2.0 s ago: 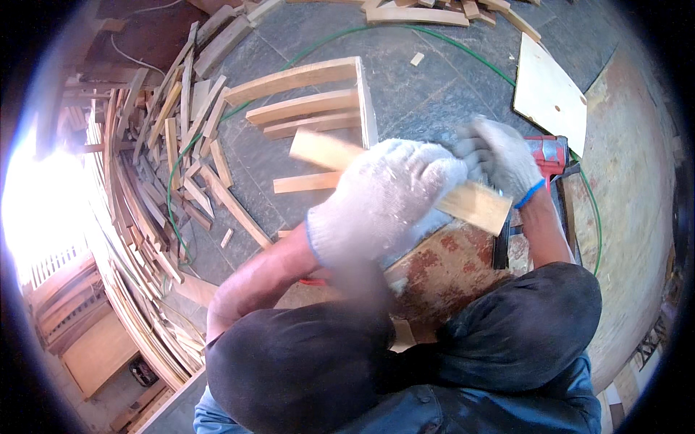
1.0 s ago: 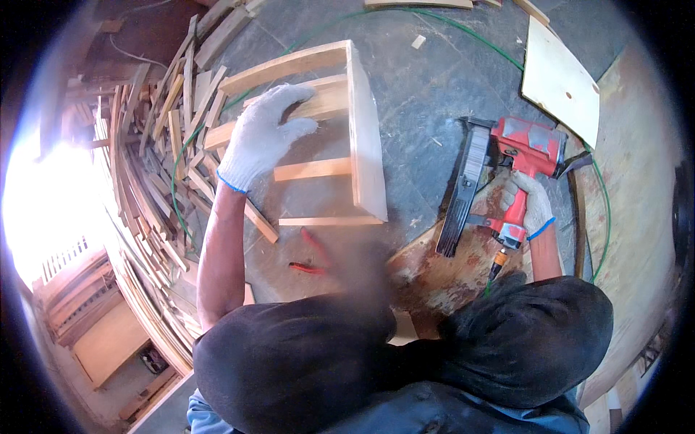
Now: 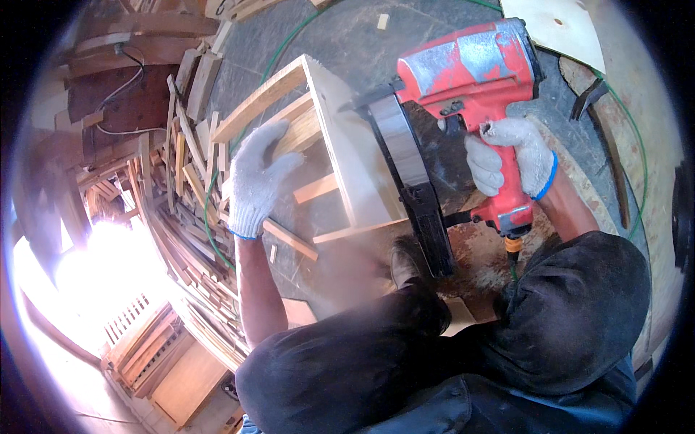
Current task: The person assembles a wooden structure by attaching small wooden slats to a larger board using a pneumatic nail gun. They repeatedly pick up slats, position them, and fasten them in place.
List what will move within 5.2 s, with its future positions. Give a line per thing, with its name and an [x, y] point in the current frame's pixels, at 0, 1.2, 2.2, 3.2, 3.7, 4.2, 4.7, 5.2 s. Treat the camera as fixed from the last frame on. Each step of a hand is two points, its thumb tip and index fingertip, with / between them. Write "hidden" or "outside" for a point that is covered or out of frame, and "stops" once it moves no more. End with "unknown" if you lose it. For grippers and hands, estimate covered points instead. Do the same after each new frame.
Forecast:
red pneumatic nail gun: [462, 114] [438, 118] [431, 126] [507, 84] [498, 86] [498, 83] [495, 91] [517, 170]
curved wooden slat: outside outside outside outside outside outside [125, 105] [292, 222]
left hand: [296, 159]/[284, 128] [295, 159]/[282, 128] [292, 163]/[280, 133] [275, 88]/[271, 68] outside outside [79, 105]/[124, 49] [309, 219]/[287, 187]
right hand: [487, 125]/[471, 142] [472, 129]/[437, 136] [469, 134]/[431, 146] [508, 92]/[501, 95] [487, 105]/[488, 112] [484, 104]/[484, 110] [501, 87]/[503, 92] [524, 156]/[528, 174]

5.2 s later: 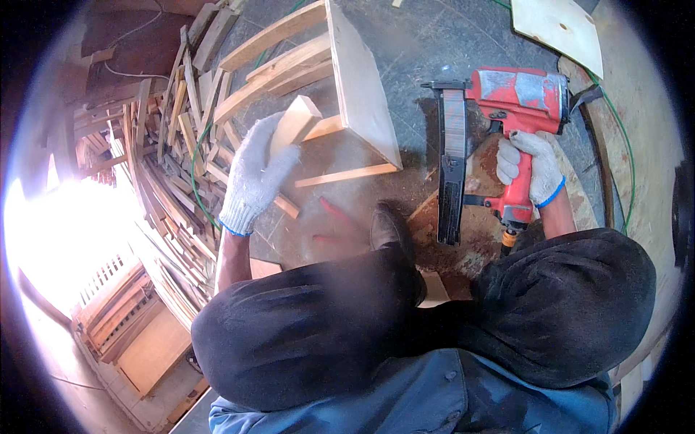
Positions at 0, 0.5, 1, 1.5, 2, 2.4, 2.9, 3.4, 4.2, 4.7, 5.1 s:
red pneumatic nail gun: [505, 125] [495, 135] [485, 137] [481, 139] [476, 138] [477, 137] [477, 136] [473, 132] [496, 118] [508, 126] [507, 127]
wooden frame of board and slats: [337, 92] [337, 92] [337, 92] [337, 92] [337, 92] [337, 92] [337, 92] [337, 92] [326, 102] [331, 103] [300, 64]
curved wooden slat: [269, 76] [269, 76] [269, 76] [269, 76] [269, 76] [269, 76] [269, 76] [269, 76] [265, 85] [277, 73] [247, 52]
curved wooden slat: [287, 130] [300, 142] [290, 147] [296, 146] [302, 145] [300, 143] [300, 146] [299, 148] [288, 150] [281, 160] [290, 156]
left hand: [299, 152]/[284, 122] [310, 159]/[300, 145] [320, 154]/[301, 144] unknown
right hand: [514, 131]/[517, 148] [519, 146]/[519, 169] [512, 155]/[507, 173] [510, 158]/[498, 167] [504, 154]/[506, 175] [505, 153]/[495, 165] [505, 154]/[490, 158] [505, 145]/[484, 153] [519, 122]/[494, 128] [524, 127]/[514, 131] [523, 132]/[516, 141]

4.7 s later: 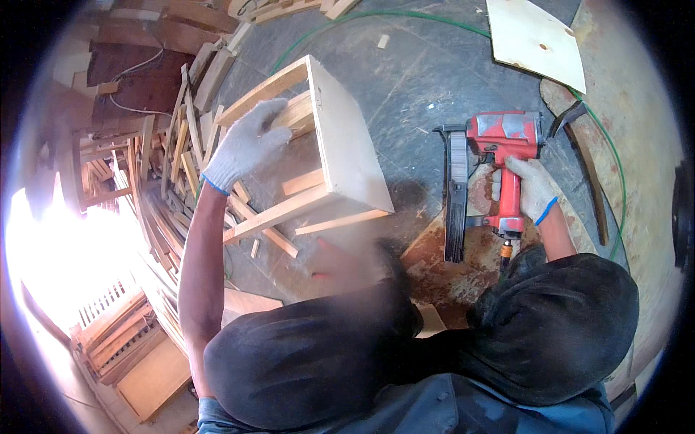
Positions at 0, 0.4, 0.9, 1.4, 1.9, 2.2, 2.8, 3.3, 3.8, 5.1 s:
wooden frame of board and slats: [323, 150] [290, 116] [332, 157] [358, 101] [614, 36] hidden [652, 102] [645, 83] stops
curved wooden slat: [271, 122] [241, 105] [261, 151] [282, 94] hidden hidden hidden hidden hidden hidden
curved wooden slat: [276, 214] [282, 218] [273, 210] [305, 186] outside hidden hidden hidden hidden hidden
pale plywood board with knots: [535, 41] [535, 41] [535, 41] [535, 41] [535, 41] [535, 41] [518, 46] outside [442, 84] [384, 21]
left hand: [285, 131]/[281, 109] [258, 113]/[243, 86] [374, 221]/[368, 188] [392, 204]/[377, 181] [607, 111]/[604, 98] unknown
right hand: [509, 157]/[500, 162] [509, 162]/[503, 170] [470, 187]/[473, 176] [461, 200]/[466, 174] [592, 118]/[597, 124] [650, 131]/[650, 140] [640, 130]/[637, 139] [601, 90]/[581, 94] [487, 61]/[467, 66] [499, 154]/[502, 150]

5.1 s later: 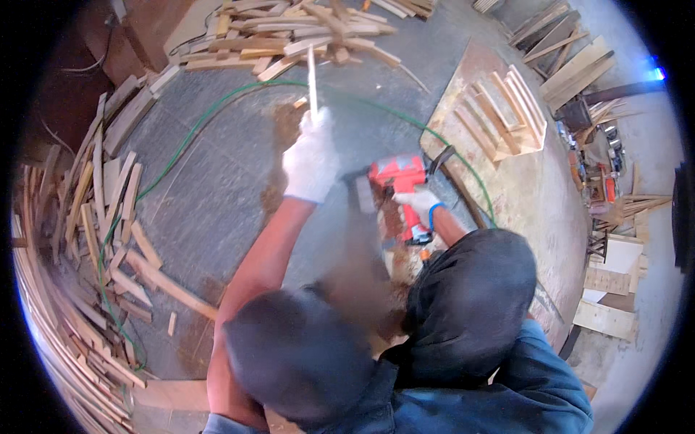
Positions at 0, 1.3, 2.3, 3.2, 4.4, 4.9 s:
red pneumatic nail gun: [393, 190] [405, 117] stops
pale plywood board with knots: [313, 92] [370, 50] [363, 87] [352, 97] [308, 129] [310, 140]
curved wooden slat: hidden [343, 47] [354, 49] [288, 111] [257, 142] [256, 147]
left hand: [322, 140]/[323, 115] [349, 74]/[341, 61] [371, 150]/[372, 141] [292, 128]/[292, 93] [271, 153]/[264, 119] [271, 154]/[265, 122]
right hand: [394, 193]/[394, 191] [358, 42]/[351, 51] [430, 52]/[420, 50] [327, 131]/[334, 92] [293, 175]/[293, 131] [403, 112]/[412, 102]

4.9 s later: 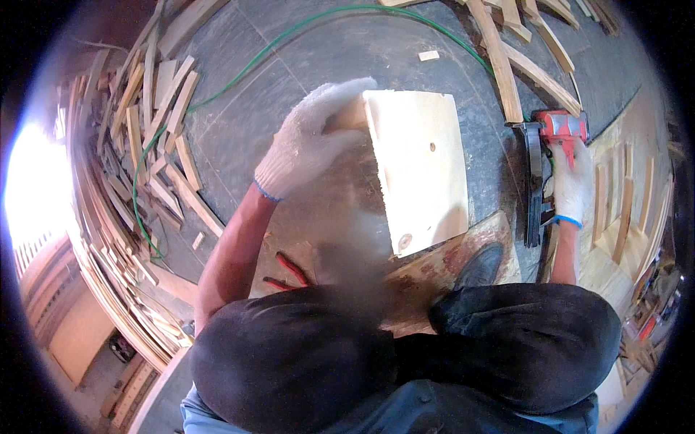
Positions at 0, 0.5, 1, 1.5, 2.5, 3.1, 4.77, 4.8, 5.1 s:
red pneumatic nail gun: [554, 150] [553, 150] [543, 154] [519, 117] [509, 123] [514, 125] [542, 142] [542, 143] [545, 151]
curved wooden slat: [339, 116] [329, 117] [333, 115] [331, 114] [330, 114] [326, 113] hidden hidden [378, 113]
curved wooden slat: [540, 76] [540, 76] [540, 76] hidden hidden hidden [446, 48] [445, 48] [537, 67]
left hand: [359, 133]/[366, 82] [358, 132]/[367, 80] [360, 133]/[367, 82] [365, 132]/[371, 83] [347, 129]/[338, 69] [340, 114]/[343, 79] [464, 46]/[450, 24] [466, 40]/[453, 21] [385, 30]/[378, 22]
right hand: [554, 145]/[570, 137] [559, 149]/[558, 151] [556, 180]/[542, 163] [548, 140]/[510, 113] [531, 153]/[498, 128] [526, 161]/[502, 135] [544, 154]/[540, 157] [544, 153]/[540, 156] [549, 157]/[545, 165]

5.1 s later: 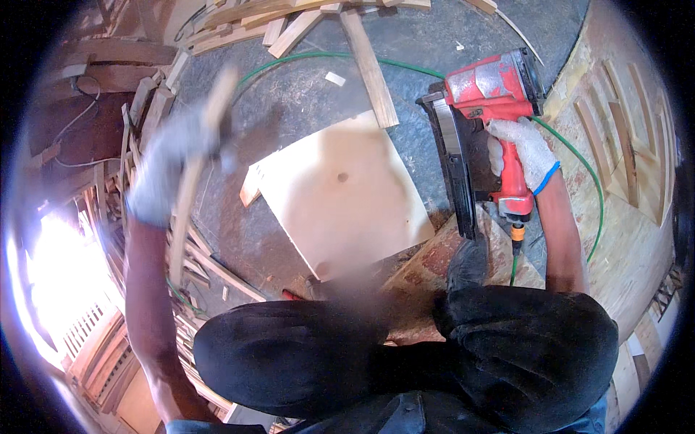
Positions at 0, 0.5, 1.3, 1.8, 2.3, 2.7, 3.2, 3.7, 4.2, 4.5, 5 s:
red pneumatic nail gun: [485, 117] [485, 117] [501, 139] [455, 196] [434, 199] [420, 206] [418, 206] [425, 210] [427, 211] [426, 209] [448, 196]
pale plywood board with knots: [343, 193] [338, 192] [341, 138] [344, 127] [343, 117] stops
curved wooden slat: [251, 187] [242, 160] [232, 127] [236, 128] [238, 131] [238, 134] [238, 138] [237, 140] [231, 145] [231, 145] [240, 120]
curved wooden slat: [195, 168] [269, 251] [249, 221] [275, 202] [279, 193] [283, 190] [281, 193] [283, 190] [280, 183] [282, 185] [282, 190]
left hand: [213, 133]/[228, 110] [299, 213]/[294, 198] [271, 211]/[254, 189] [299, 197]/[286, 180] [304, 191]/[290, 171] [310, 189]/[294, 168] [307, 192]/[292, 171] [295, 187]/[279, 170] [290, 186]/[282, 172] [290, 186]/[281, 173] [289, 188]/[282, 178]
right hand: [490, 123]/[491, 133] [482, 121]/[482, 127] [507, 143]/[505, 149] [468, 224]/[448, 199] [451, 232]/[438, 223] [437, 243]/[433, 235] [434, 243]/[430, 235] [444, 246]/[437, 238] [446, 248]/[439, 238] [445, 248]/[438, 238] [455, 232]/[450, 225]

